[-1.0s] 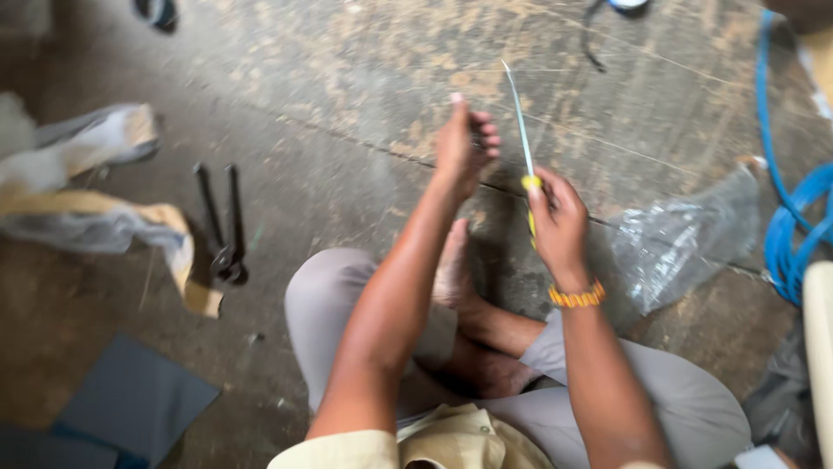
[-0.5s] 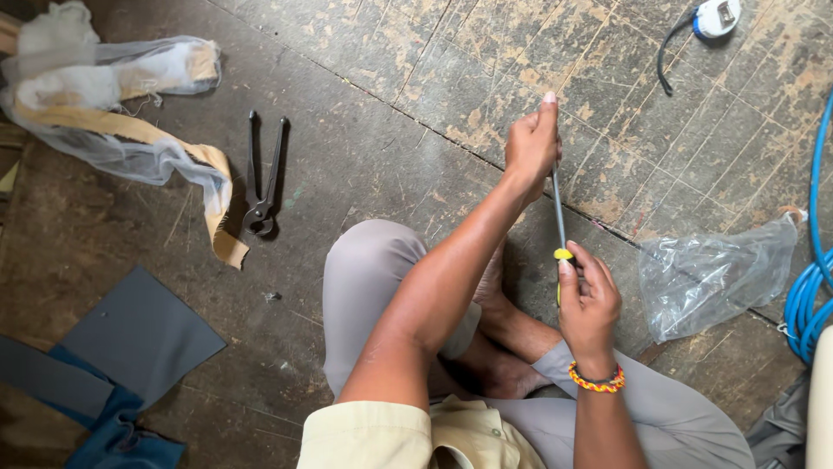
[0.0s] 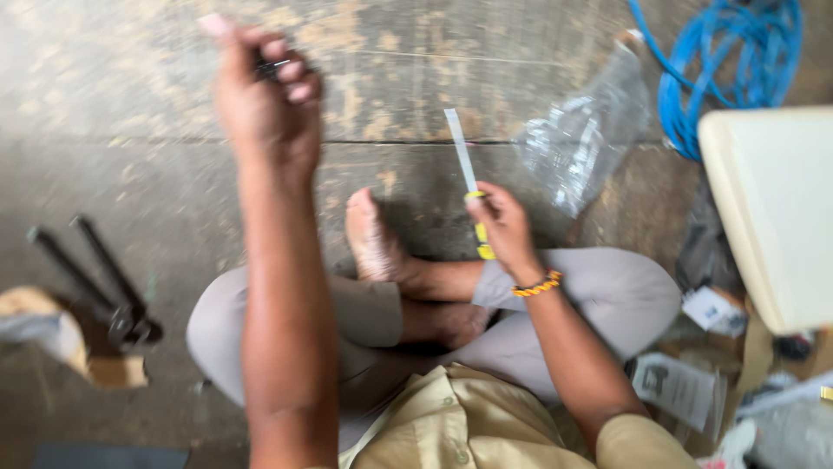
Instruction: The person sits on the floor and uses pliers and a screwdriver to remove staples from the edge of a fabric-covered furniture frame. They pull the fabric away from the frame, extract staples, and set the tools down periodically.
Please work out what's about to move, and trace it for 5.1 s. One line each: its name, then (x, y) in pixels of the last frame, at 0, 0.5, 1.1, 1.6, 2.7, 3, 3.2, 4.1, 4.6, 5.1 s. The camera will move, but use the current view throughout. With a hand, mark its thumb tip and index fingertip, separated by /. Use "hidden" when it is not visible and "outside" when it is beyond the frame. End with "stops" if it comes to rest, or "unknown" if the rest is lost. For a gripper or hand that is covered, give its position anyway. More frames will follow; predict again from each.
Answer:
screwdriver with yellow and black handle: (471, 186) (548, 200) (520, 212) (506, 206) (505, 209) (503, 204) (564, 160) (617, 303) (587, 316) (590, 327)
handful of small dark metal staples: (268, 68) (260, 92) (294, 86) (397, 148) hidden hidden hidden hidden hidden hidden
left hand: (212, 28)/(255, 46) (184, 38)/(240, 82) (252, 29)/(288, 69) (390, 86)/(404, 140) (433, 131)/(418, 170) (418, 119)/(402, 152) (395, 91)/(386, 136) (371, 92)/(372, 135) (291, 156)/(304, 195) (403, 303)/(410, 259)
right hand: (472, 204)/(474, 184) (550, 224)/(550, 198) (534, 229)/(524, 208) (522, 229)/(514, 204) (519, 231)/(512, 208) (519, 227)/(514, 206) (575, 186)/(568, 168) (610, 305)/(617, 289) (575, 325)/(587, 320) (532, 316)/(547, 297)

